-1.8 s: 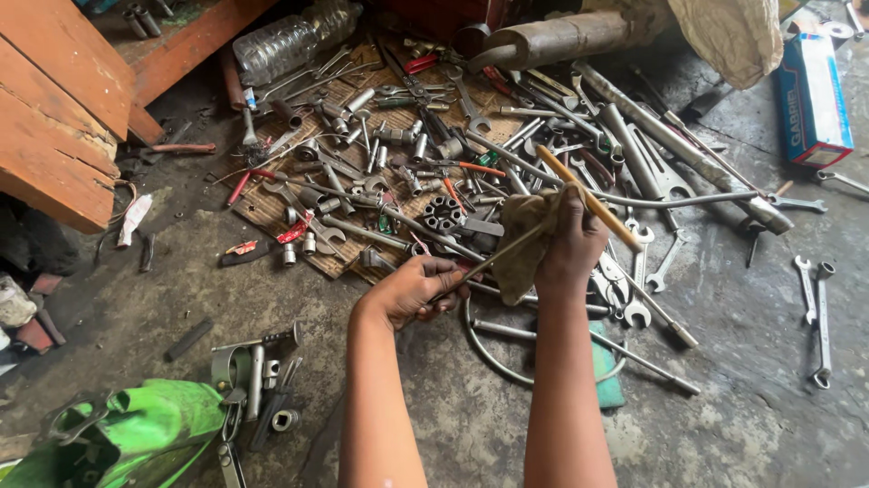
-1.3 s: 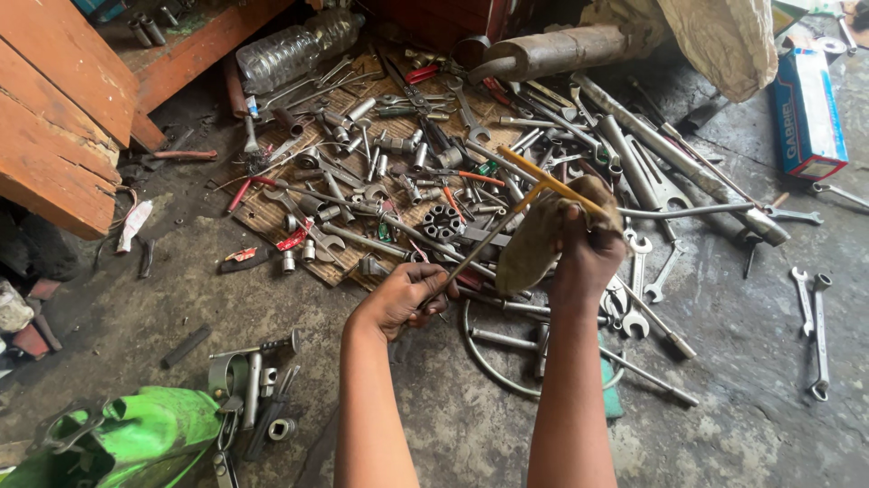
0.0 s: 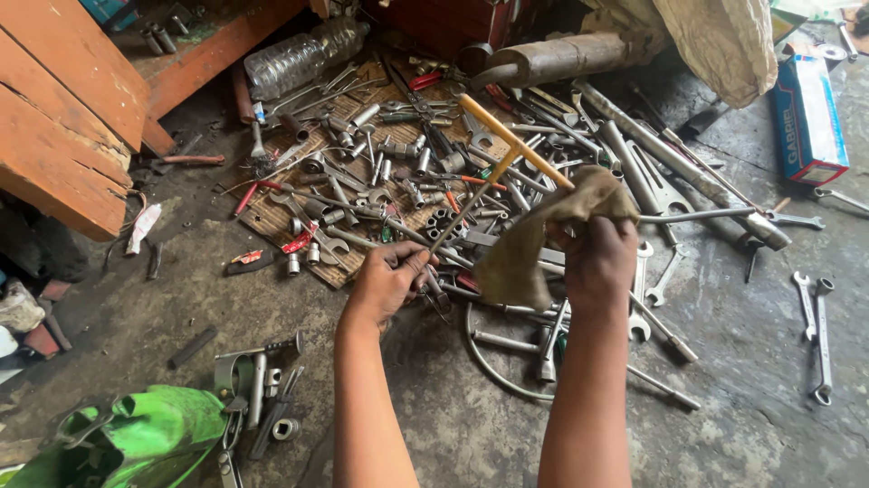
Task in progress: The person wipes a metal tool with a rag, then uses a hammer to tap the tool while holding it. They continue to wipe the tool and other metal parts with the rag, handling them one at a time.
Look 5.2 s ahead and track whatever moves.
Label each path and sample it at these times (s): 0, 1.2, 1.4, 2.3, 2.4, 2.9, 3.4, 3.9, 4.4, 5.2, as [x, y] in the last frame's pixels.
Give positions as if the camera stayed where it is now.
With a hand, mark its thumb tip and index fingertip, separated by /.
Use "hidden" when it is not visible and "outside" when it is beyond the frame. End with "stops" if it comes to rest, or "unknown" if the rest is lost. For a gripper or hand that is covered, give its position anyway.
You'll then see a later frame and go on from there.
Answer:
T-handle socket wrench with yellow grip: [482, 191] [499, 226] [476, 222] [439, 214] [442, 214] [441, 211] [434, 212] [434, 219] [446, 213] [448, 212]
dirty olive-brown rag: [550, 230] [533, 261] [504, 263] [490, 276] [496, 274] [487, 288] [483, 286] [473, 289] [485, 274] [486, 280]
left hand: [430, 253]/[437, 263] [440, 266]/[438, 282] [468, 238]/[471, 269] [451, 208]/[453, 251] [448, 210]/[452, 256] [447, 205]/[452, 247] [437, 201]/[447, 244] [438, 214]/[451, 248] [446, 206]/[456, 243] [443, 202]/[451, 249]
right hand: [592, 214]/[593, 189] [599, 204]/[588, 211] [542, 220]/[524, 196] [528, 235]/[504, 221] [536, 237]/[508, 221] [531, 240]/[505, 222] [526, 243]/[503, 216] [512, 243]/[489, 226] [512, 231]/[498, 213] [516, 231]/[495, 215]

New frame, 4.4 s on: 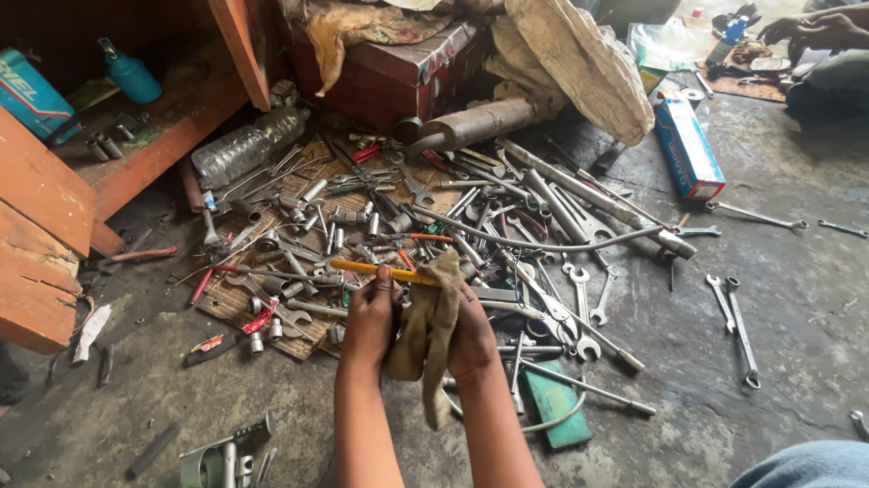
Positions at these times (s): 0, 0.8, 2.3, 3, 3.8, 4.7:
T-handle socket wrench with yellow grip: [386, 274] [385, 273] [406, 278] [414, 264] [385, 275] [353, 277]
dirty olive-brown rag: [428, 325] [428, 331] [444, 327] [465, 319] [498, 318] [433, 319]
left hand: [385, 267]/[400, 300] [381, 265]/[394, 306] [414, 275]/[417, 310] [421, 261]/[421, 299] [407, 270]/[402, 301] [367, 265]/[370, 282]
right hand: [446, 282]/[431, 268] [447, 282]/[428, 270] [485, 277]/[464, 267] [484, 262]/[473, 257] [579, 285]/[567, 265] [460, 278]/[463, 257]

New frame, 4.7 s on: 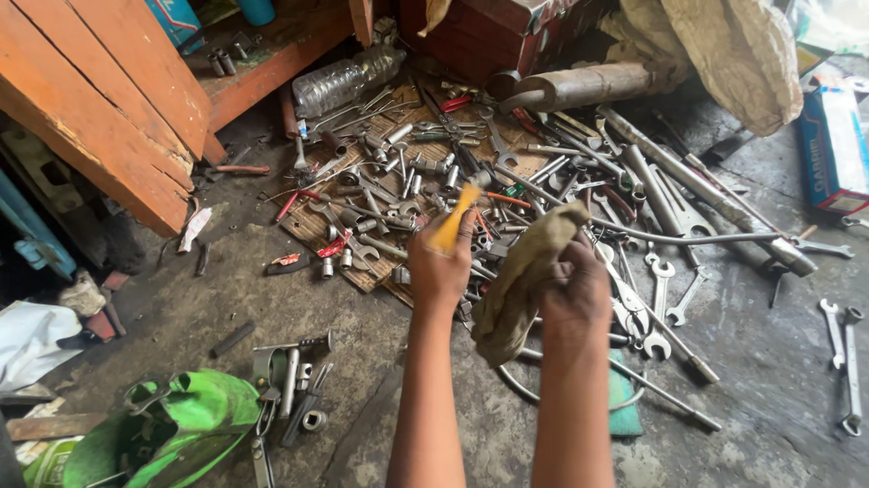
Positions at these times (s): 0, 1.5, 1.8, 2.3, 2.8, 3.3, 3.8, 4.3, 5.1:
T-handle socket wrench with yellow grip: [455, 220] [475, 212] [485, 214] [488, 211] [483, 213] [490, 202] [477, 203] [458, 201] [427, 194]
dirty olive-brown rag: [523, 278] [495, 262] [508, 283] [517, 275] [501, 271] [516, 268] [512, 275] [527, 278] [482, 306]
left hand: [473, 209]/[469, 228] [479, 225]/[478, 234] [481, 235]/[483, 235] [487, 224]/[486, 226] [480, 223]/[482, 222] [492, 219]/[489, 216] [481, 212]/[473, 216] [461, 205]/[464, 194] [442, 184]/[464, 183]
right hand: [562, 241]/[568, 219] [522, 242]/[509, 226] [549, 235]/[531, 222] [555, 241]/[539, 226] [536, 236]/[522, 216] [545, 236]/[536, 223] [540, 243]/[533, 232] [578, 235]/[572, 223] [485, 257]/[476, 241]

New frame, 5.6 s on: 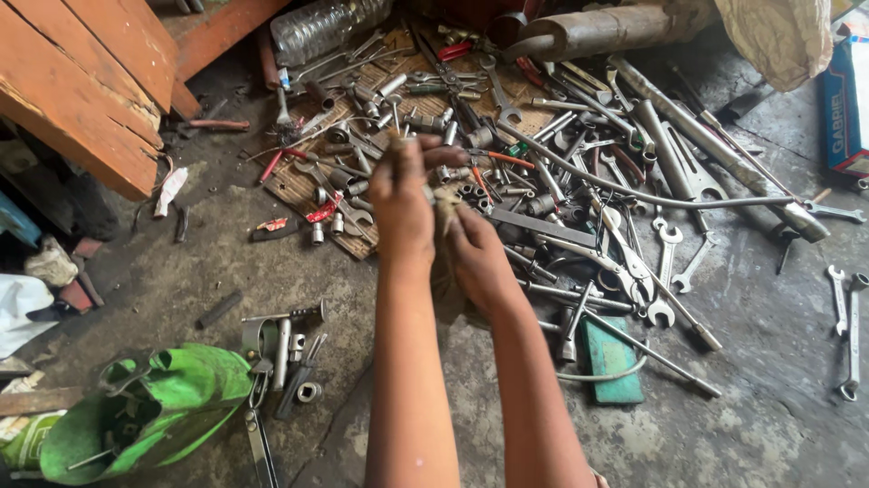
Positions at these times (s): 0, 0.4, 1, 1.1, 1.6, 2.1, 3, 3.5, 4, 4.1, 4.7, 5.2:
T-handle socket wrench with yellow grip: [424, 190] [394, 188] [364, 209] [341, 205] [313, 205] [392, 174] [486, 188] [487, 181] [367, 216] [354, 205] [381, 203] [376, 210]
dirty olive-brown rag: [448, 260] [496, 300] [542, 268] [532, 248] [506, 244] [499, 236] [504, 250] [502, 263] [500, 280] [506, 280] stops
left hand: [401, 143]/[433, 147] [325, 121]/[362, 111] [223, 147]/[258, 130] [212, 151]/[250, 137] [176, 190]/[207, 168] [396, 150]/[392, 164] [526, 181]/[516, 198] [520, 170]/[518, 185] [258, 141]/[309, 148] [219, 172]/[260, 167] [238, 182]/[265, 186] [231, 179]/[263, 184]
right hand: [445, 219]/[431, 208] [492, 253]/[471, 246] [587, 236]/[578, 228] [573, 228]/[558, 222] [573, 228]/[547, 206] [548, 221]/[526, 191] [547, 218]/[534, 198] [522, 190]/[529, 173] [526, 221]/[525, 216] [542, 224]/[540, 220] [533, 192]/[537, 181] [534, 207]/[536, 192]

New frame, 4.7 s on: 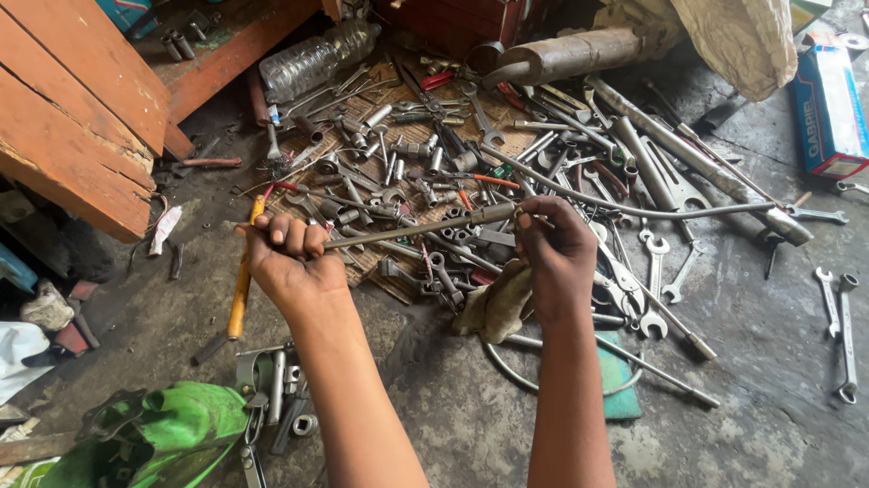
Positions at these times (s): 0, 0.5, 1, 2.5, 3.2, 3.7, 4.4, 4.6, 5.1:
dirty olive-brown rag: [497, 302] [500, 306] [497, 302] [511, 300] [505, 300] [496, 300] [496, 297] [494, 297] [487, 284]
left hand: [237, 224]/[263, 227] [230, 223]/[260, 226] [242, 222]/[269, 227] [255, 215]/[283, 223] [255, 219]/[282, 227] [255, 228]/[278, 236] [252, 219]/[282, 226] [267, 219]/[289, 227] [262, 223]/[288, 235]
right hand: [518, 219]/[522, 209] [520, 234]/[521, 220] [527, 237]/[524, 222] [537, 249]/[536, 243] [530, 244]/[530, 237] [520, 248]/[517, 230] [517, 244]/[517, 235] [526, 238]/[523, 231] [512, 240]/[505, 225]

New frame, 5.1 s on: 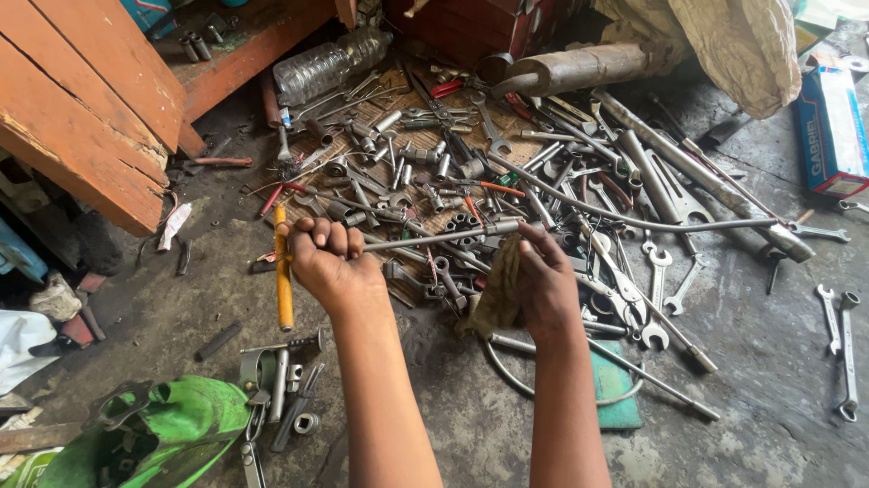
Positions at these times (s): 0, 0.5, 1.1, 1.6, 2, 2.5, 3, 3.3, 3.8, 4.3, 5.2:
T-handle socket wrench with yellow grip: [394, 244] [400, 250] [395, 252] [392, 250] [388, 250] [389, 252] [406, 249] [409, 251] [395, 254] [404, 255] [403, 259]
dirty olive-brown rag: [498, 287] [505, 299] [504, 299] [503, 296] [498, 299] [497, 299] [494, 286] [501, 291] [498, 307] [488, 282] [498, 301]
left hand: [283, 218]/[308, 231] [288, 223]/[311, 232] [281, 210]/[309, 227] [285, 215]/[304, 227] [285, 217]/[304, 229] [282, 210]/[305, 223] [320, 228]/[322, 232] [321, 231]/[325, 236] [288, 215]/[312, 229] [322, 251]/[323, 252] [313, 241]/[321, 246]
right hand: [524, 245]/[518, 230] [538, 250]/[537, 238] [527, 253]/[527, 246] [520, 257]/[518, 246] [519, 253]/[516, 242] [521, 253]/[517, 248] [527, 245]/[531, 230] [538, 246]/[534, 235] [529, 256]/[525, 252] [518, 240]/[526, 226] [527, 258]/[525, 249]

